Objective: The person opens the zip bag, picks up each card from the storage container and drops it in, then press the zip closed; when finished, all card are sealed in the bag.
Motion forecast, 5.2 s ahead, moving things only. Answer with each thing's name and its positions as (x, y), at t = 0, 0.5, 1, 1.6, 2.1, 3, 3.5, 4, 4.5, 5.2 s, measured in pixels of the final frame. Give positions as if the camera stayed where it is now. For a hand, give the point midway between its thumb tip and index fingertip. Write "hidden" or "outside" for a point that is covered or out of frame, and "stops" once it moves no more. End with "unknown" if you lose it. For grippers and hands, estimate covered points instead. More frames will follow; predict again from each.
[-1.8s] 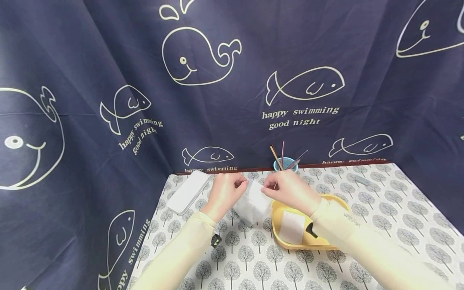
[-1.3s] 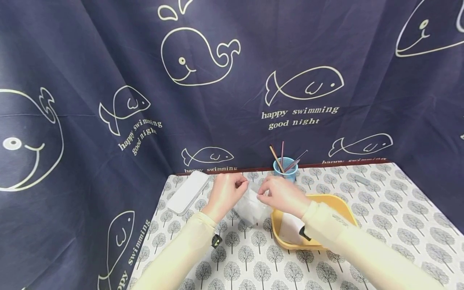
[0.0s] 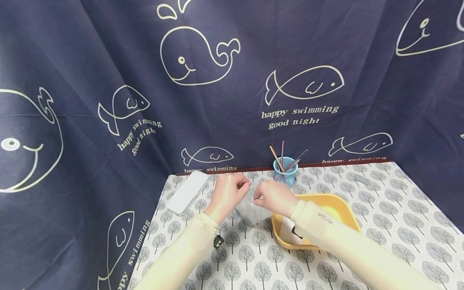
white square card: (289, 231) (289, 231) (289, 231) (289, 231) (289, 231) (291, 228) (291, 226) (291, 226) (292, 218) (288, 185)
right hand: (261, 204) (261, 198) (279, 191) (295, 204) (298, 217) (299, 223) (299, 214) (300, 216) (302, 207) (304, 179)

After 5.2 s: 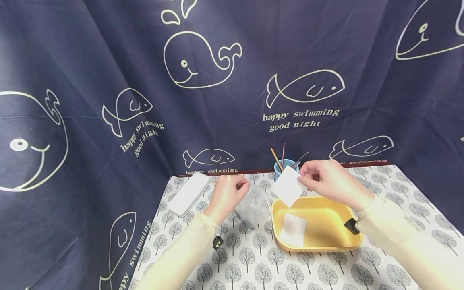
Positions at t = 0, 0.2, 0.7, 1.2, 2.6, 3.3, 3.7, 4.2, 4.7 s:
white square card: (289, 186) (284, 184) (272, 187) (265, 194) (255, 208) (253, 212) (253, 212) hidden hidden
right hand: (304, 181) (301, 180) (289, 183) (279, 189) (265, 204) (263, 207) (263, 208) (263, 203) (278, 194)

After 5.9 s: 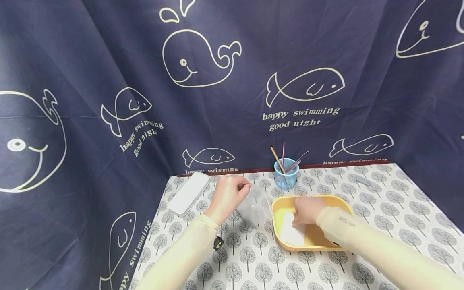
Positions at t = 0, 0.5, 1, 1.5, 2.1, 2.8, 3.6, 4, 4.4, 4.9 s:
white square card: (292, 230) (292, 230) (291, 230) (291, 230) (292, 228) (293, 222) (288, 182) (278, 183) (272, 192) (264, 204)
right hand: (302, 221) (300, 227) (299, 227) (297, 223) (299, 219) (303, 214) (305, 180) (295, 182) (287, 189) (275, 199)

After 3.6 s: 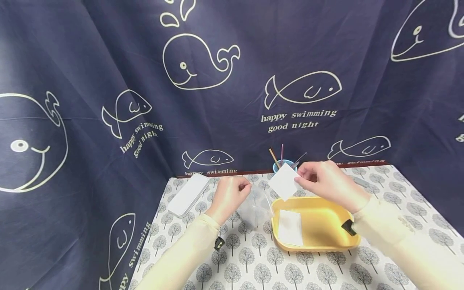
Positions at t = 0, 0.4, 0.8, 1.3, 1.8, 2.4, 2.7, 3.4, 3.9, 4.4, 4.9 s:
white square card: (285, 182) (275, 183) (269, 192) (261, 204) (259, 206) (256, 210) (255, 212) (254, 213) hidden hidden hidden
right hand: (302, 181) (292, 183) (285, 190) (273, 200) (273, 201) (266, 205) (265, 206) (264, 208) (265, 203) (277, 198) (291, 198)

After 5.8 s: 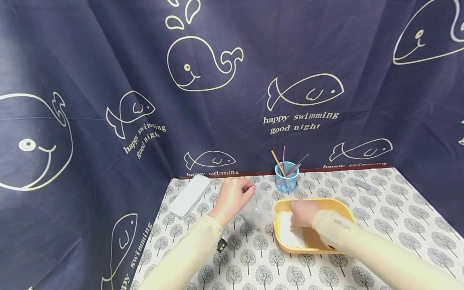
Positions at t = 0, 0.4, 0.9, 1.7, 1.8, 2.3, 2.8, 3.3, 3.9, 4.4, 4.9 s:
white square card: (291, 230) (291, 231) (290, 231) (293, 232) (293, 232) (293, 230) (296, 220) (297, 202) (284, 187) (273, 197) (268, 205)
right hand: (298, 224) (299, 227) (298, 230) (303, 222) (304, 223) (305, 222) (309, 216) (309, 199) (299, 187) (286, 196) (279, 202)

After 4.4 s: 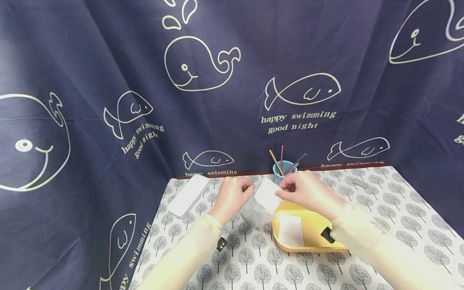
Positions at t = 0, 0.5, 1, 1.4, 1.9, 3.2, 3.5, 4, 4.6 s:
white square card: (269, 196) (264, 204) (261, 206) (259, 207) (256, 211) (256, 214) hidden hidden hidden
right hand: (284, 195) (276, 201) (275, 204) (272, 205) (268, 208) (271, 206) (265, 206) (274, 200) (291, 195)

